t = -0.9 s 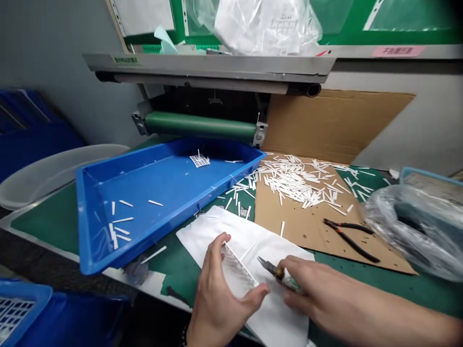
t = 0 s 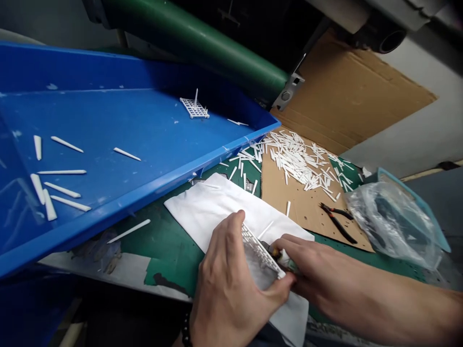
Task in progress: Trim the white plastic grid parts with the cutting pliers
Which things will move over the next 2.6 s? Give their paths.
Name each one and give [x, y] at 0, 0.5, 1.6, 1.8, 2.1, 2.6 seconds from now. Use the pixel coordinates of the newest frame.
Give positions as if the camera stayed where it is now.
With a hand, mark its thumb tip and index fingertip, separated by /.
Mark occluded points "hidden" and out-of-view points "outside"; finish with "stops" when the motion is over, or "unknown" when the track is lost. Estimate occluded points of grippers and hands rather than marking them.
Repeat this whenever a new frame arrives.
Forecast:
left hand: [277, 266]/[245, 213] [277, 264]/[244, 212] [271, 268]/[241, 213] [270, 267]/[242, 212] [273, 266]/[242, 212] [273, 269]/[237, 209]
right hand: [294, 280]/[277, 272] [295, 275]/[277, 272] [292, 277]/[272, 270] [294, 277]/[271, 268] [295, 281]/[272, 270] [277, 267]/[270, 263]

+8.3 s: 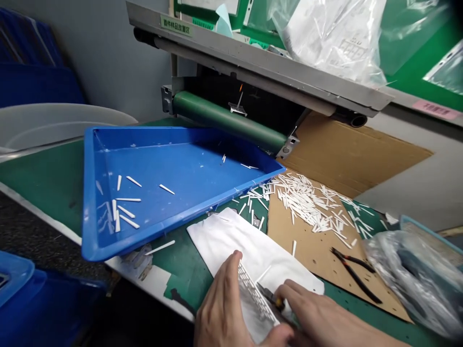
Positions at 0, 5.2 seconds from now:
yellow-handled cutting pliers: [278, 303] [335, 275]
white plastic grid part: [238, 109] [253, 135]
left hand: [278, 320]/[237, 254] [278, 142]/[251, 128]
right hand: [297, 334]/[274, 309] [348, 294]/[318, 273]

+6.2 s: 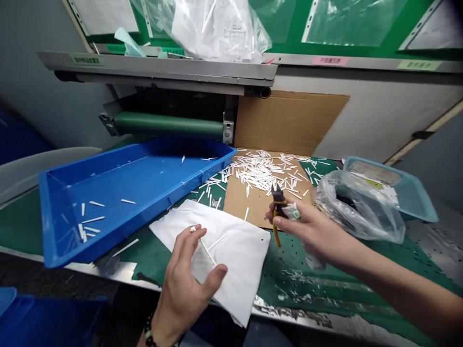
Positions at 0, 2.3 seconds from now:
yellow-handled cutting pliers: [279, 208] [222, 247]
right hand: [272, 219]/[268, 215] [216, 252]/[219, 257]

